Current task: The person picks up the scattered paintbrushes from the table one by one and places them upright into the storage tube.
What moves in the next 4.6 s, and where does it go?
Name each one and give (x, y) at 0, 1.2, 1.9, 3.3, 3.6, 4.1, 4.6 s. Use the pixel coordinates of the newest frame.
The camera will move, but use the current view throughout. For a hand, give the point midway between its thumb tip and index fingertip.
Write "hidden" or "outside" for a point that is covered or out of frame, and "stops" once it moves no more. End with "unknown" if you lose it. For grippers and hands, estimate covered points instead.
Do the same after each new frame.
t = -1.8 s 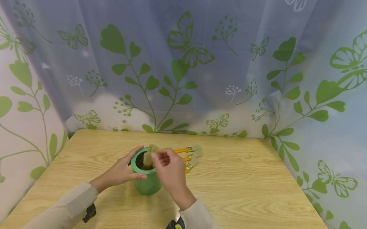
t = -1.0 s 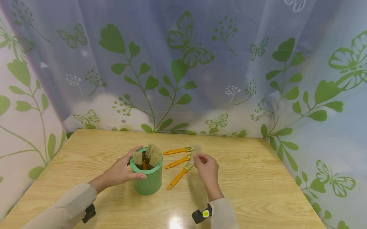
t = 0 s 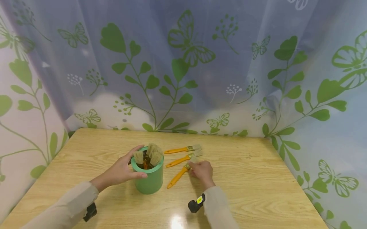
orange-handled paintbrush: (182, 173) (192, 177) (190, 156) (151, 159) (154, 159) hidden hidden
right hand: (190, 163) (193, 166) (193, 143) (152, 152) (166, 143) (194, 146) (196, 153)

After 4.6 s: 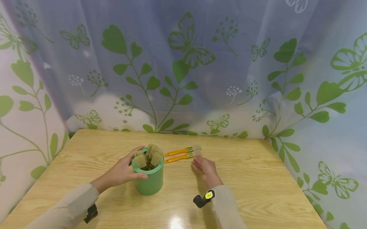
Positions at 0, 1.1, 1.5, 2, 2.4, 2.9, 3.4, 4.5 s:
orange-handled paintbrush: (183, 157) (181, 157) (182, 161) (185, 169) (189, 171) (194, 172) (188, 157) (159, 147)
right hand: (196, 154) (191, 152) (191, 156) (191, 157) (190, 159) (193, 161) (188, 143) (162, 142)

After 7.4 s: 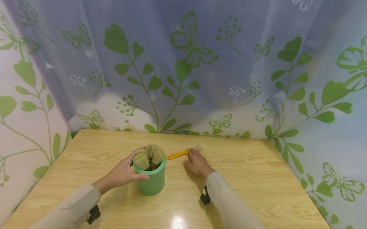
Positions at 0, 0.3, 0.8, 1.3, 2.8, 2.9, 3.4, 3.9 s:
orange-handled paintbrush: (183, 153) (183, 162) (188, 168) (188, 168) (189, 155) (187, 150) (167, 145) (160, 157)
right hand: (187, 153) (188, 160) (195, 154) (194, 156) (190, 144) (188, 140) (170, 140) (160, 152)

